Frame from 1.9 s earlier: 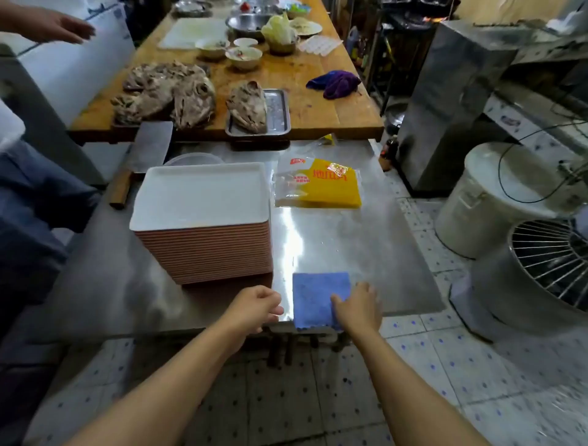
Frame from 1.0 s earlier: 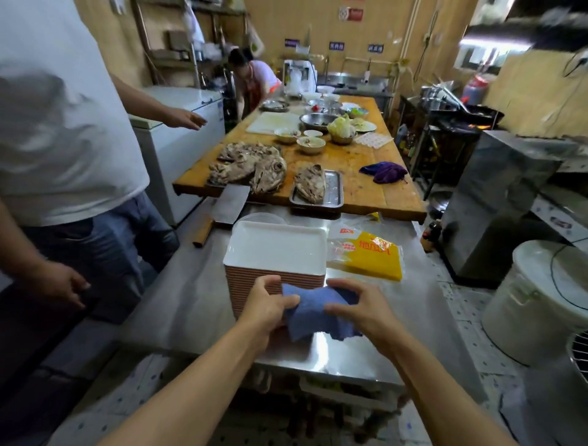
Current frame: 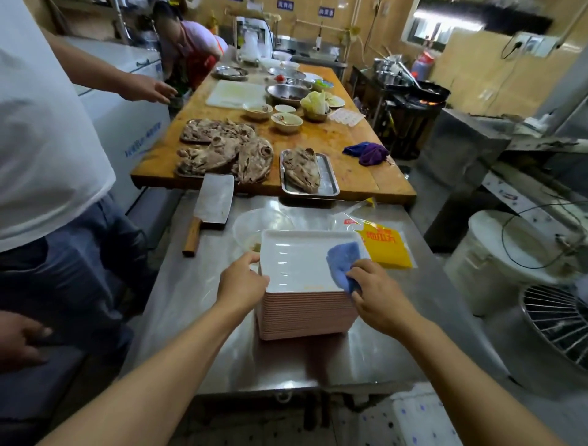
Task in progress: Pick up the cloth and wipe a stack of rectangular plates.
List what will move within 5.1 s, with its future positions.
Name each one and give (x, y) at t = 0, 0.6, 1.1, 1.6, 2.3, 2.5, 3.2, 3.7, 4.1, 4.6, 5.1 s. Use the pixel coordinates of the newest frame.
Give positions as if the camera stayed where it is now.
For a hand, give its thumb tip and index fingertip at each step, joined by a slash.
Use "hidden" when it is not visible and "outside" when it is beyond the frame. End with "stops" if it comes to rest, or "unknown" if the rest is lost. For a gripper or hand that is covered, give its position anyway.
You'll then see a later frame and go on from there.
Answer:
blue cloth: (344, 264) (276, 238) (351, 247) (279, 273) (369, 274) (386, 267) (412, 267) (395, 191) (288, 197) (332, 221) (333, 178)
red and white rectangular plate: (310, 261) (310, 261) (310, 261) (310, 261) (310, 261) (310, 261) (330, 251) (313, 242) (291, 264) (281, 228) (301, 232)
left hand: (264, 277)/(266, 258) (266, 279)/(264, 258) (265, 282)/(264, 256) (265, 283)/(263, 257) (261, 272)/(259, 246) (327, 286)/(326, 256) (333, 262)/(329, 259) (281, 218)/(291, 223) (245, 242)/(258, 247) (226, 218)/(239, 211) (253, 216)/(265, 216)
right hand: (351, 283)/(347, 278) (275, 256)/(273, 242) (352, 255)/(351, 251) (281, 298)/(274, 278) (378, 280)/(373, 287) (390, 270)/(393, 270) (413, 264)/(419, 268) (391, 203)/(403, 197) (291, 196)/(290, 172) (342, 201)/(339, 207) (338, 155)/(343, 158)

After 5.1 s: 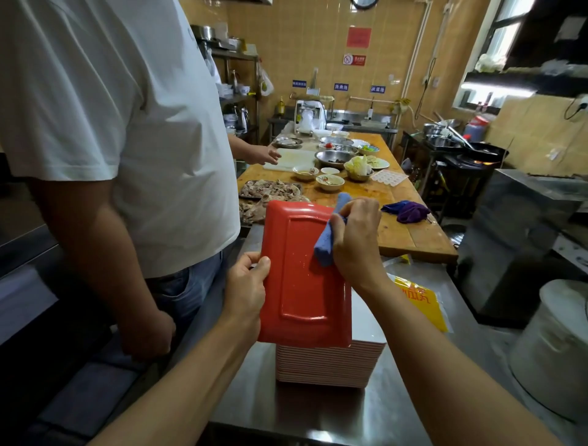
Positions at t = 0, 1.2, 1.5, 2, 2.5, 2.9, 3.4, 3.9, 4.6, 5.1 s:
blue cloth: (332, 232) (325, 290) (323, 301) (361, 291) (337, 252) (316, 285) (247, 286) (262, 295) (291, 297) (297, 302)
red and white rectangular plate: (305, 274) (295, 264) (281, 256) (292, 265) (288, 265) (280, 261) (257, 280) (194, 294) (221, 326) (225, 340)
left hand: (266, 258)/(274, 258) (258, 256)/(264, 258) (247, 252)/(253, 252) (264, 231)/(245, 216) (256, 248)/(258, 242) (250, 249)/(251, 252) (213, 273)/(218, 267) (143, 290)/(149, 282) (217, 349)/(217, 340) (225, 376)/(229, 355)
right hand: (335, 214)/(340, 216) (317, 285)/(331, 273) (316, 272)/(321, 262) (341, 265)/(331, 262) (335, 247)/(334, 221) (319, 310)/(310, 264) (244, 275)/(243, 244) (263, 280)/(259, 279) (294, 276)/(290, 272) (301, 282)/(297, 278)

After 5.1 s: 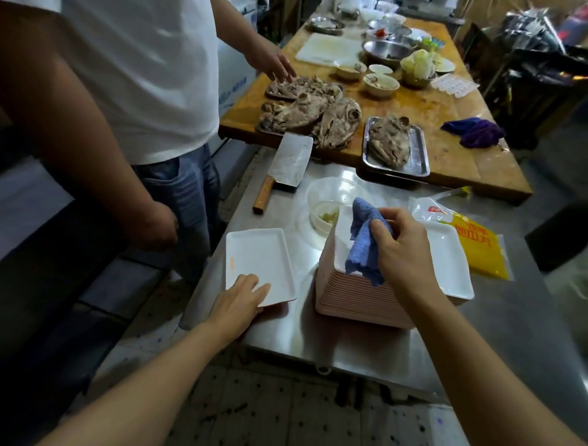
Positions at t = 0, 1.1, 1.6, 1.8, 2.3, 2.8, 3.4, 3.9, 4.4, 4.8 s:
blue cloth: (367, 241) (357, 245) (415, 232) (440, 244) (363, 269) (363, 237) (452, 296) (496, 289) (534, 263) (495, 182)
red and white rectangular plate: (404, 250) (404, 250) (404, 250) (404, 250) (404, 250) (404, 250) (404, 250) (404, 250) (423, 231) (367, 218)
left hand: (262, 303)/(265, 283) (336, 251)/(336, 218) (332, 255)/(340, 224) (332, 255)/(341, 225) (331, 252)/(335, 224) (337, 250)/(339, 222) (332, 250)/(336, 223) (395, 280)/(407, 267) (439, 232)/(438, 220) (346, 192)/(355, 197)
right hand: (374, 215)/(369, 210) (348, 262)/(345, 241) (404, 241)/(409, 225) (438, 252)/(436, 239) (363, 282)/(356, 271) (364, 244)/(360, 230) (453, 306)/(452, 293) (520, 280)/(508, 273) (559, 257)/(557, 245) (516, 187)/(516, 167)

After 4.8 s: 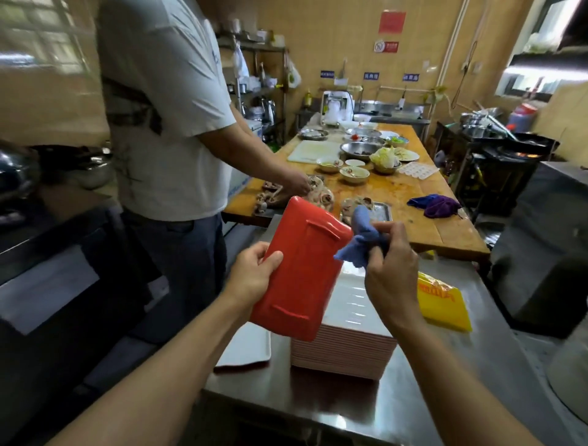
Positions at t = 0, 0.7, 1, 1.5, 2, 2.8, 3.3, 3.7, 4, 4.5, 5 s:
blue cloth: (361, 238) (313, 244) (324, 256) (329, 292) (353, 302) (341, 263) (292, 288) (237, 279) (261, 272) (265, 272) (299, 279)
red and white rectangular plate: (300, 269) (286, 283) (303, 272) (305, 258) (304, 275) (296, 272) (298, 269) (259, 273) (209, 278) (185, 272) (234, 308)
left hand: (280, 250)/(285, 253) (261, 265)/(267, 266) (273, 261)/(277, 262) (274, 251)/(280, 251) (298, 240)/(292, 220) (267, 250)/(264, 246) (263, 254)/(266, 256) (213, 262)/(223, 256) (169, 268)/(176, 261) (159, 266)/(165, 256) (238, 323)/(246, 315)
right hand: (376, 241)/(368, 229) (322, 241)/(321, 233) (328, 256)/(335, 246) (329, 282)/(342, 266) (344, 295)/(346, 265) (346, 268)/(346, 233) (288, 306)/(290, 265) (241, 282)/(234, 244) (259, 272)/(260, 249) (266, 264)/(264, 266) (307, 272)/(297, 266)

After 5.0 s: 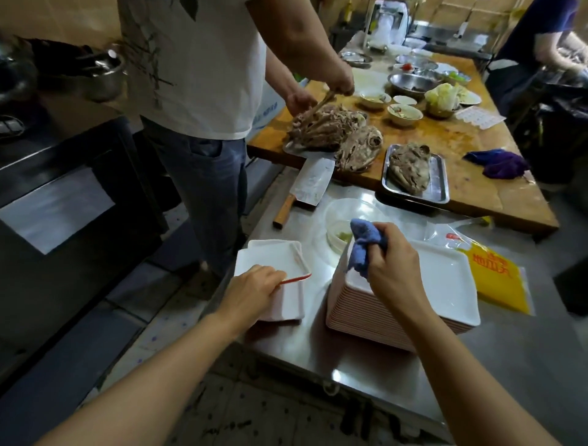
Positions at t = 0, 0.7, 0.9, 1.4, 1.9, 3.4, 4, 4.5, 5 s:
blue cloth: (363, 245) (386, 260) (394, 261) (361, 258) (408, 247) (427, 268) (432, 302) (492, 311) (513, 321)
red and white rectangular plate: (272, 265) (272, 277) stops
left hand: (276, 282)/(284, 273) (270, 316)/(286, 294) (294, 305)/(293, 279) (346, 271)/(353, 239) (343, 274)/(354, 247) (350, 273)/(354, 247) (346, 274)/(352, 248) (397, 280)/(397, 251) (406, 296)/(416, 295)
right hand: (374, 236)/(363, 228) (393, 254)/(386, 238) (402, 252)/(401, 245) (358, 268)/(355, 258) (406, 252)/(407, 242) (420, 273)/(426, 256) (436, 317)/(427, 302) (505, 316)/(499, 317) (517, 309)/(525, 310)

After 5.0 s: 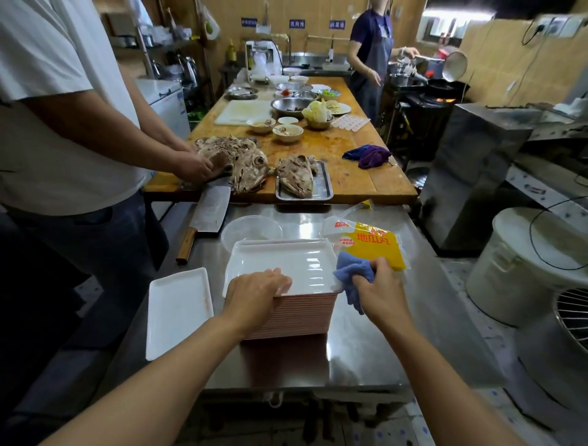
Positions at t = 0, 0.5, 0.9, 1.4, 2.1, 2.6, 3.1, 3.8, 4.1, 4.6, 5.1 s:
blue cloth: (354, 277) (335, 217) (218, 195) (239, 205) (276, 245) (298, 224) (282, 205) (250, 232) (166, 245) (211, 237) (195, 241)
red and white rectangular plate: (282, 268) (259, 229) (215, 261) (206, 260) (230, 221) (238, 225) (224, 230) (220, 234) (196, 239) (134, 261) (115, 266)
left hand: (279, 286)/(288, 282) (245, 225)/(249, 217) (193, 249)/(198, 238) (181, 248)/(186, 238) (202, 226)/(209, 217) (221, 203)/(220, 179) (191, 209)/(187, 196) (177, 218)/(184, 223) (154, 234)/(168, 233) (79, 255)/(88, 242) (104, 270)/(109, 261)
right hand: (354, 267)/(359, 266) (341, 216)/(334, 202) (206, 210)/(204, 170) (233, 201)/(243, 171) (254, 245)/(265, 229) (276, 241)/(273, 198) (269, 208)/(275, 181) (233, 268)/(234, 224) (144, 287)/(147, 238) (205, 247)/(209, 221) (191, 234)/(200, 233)

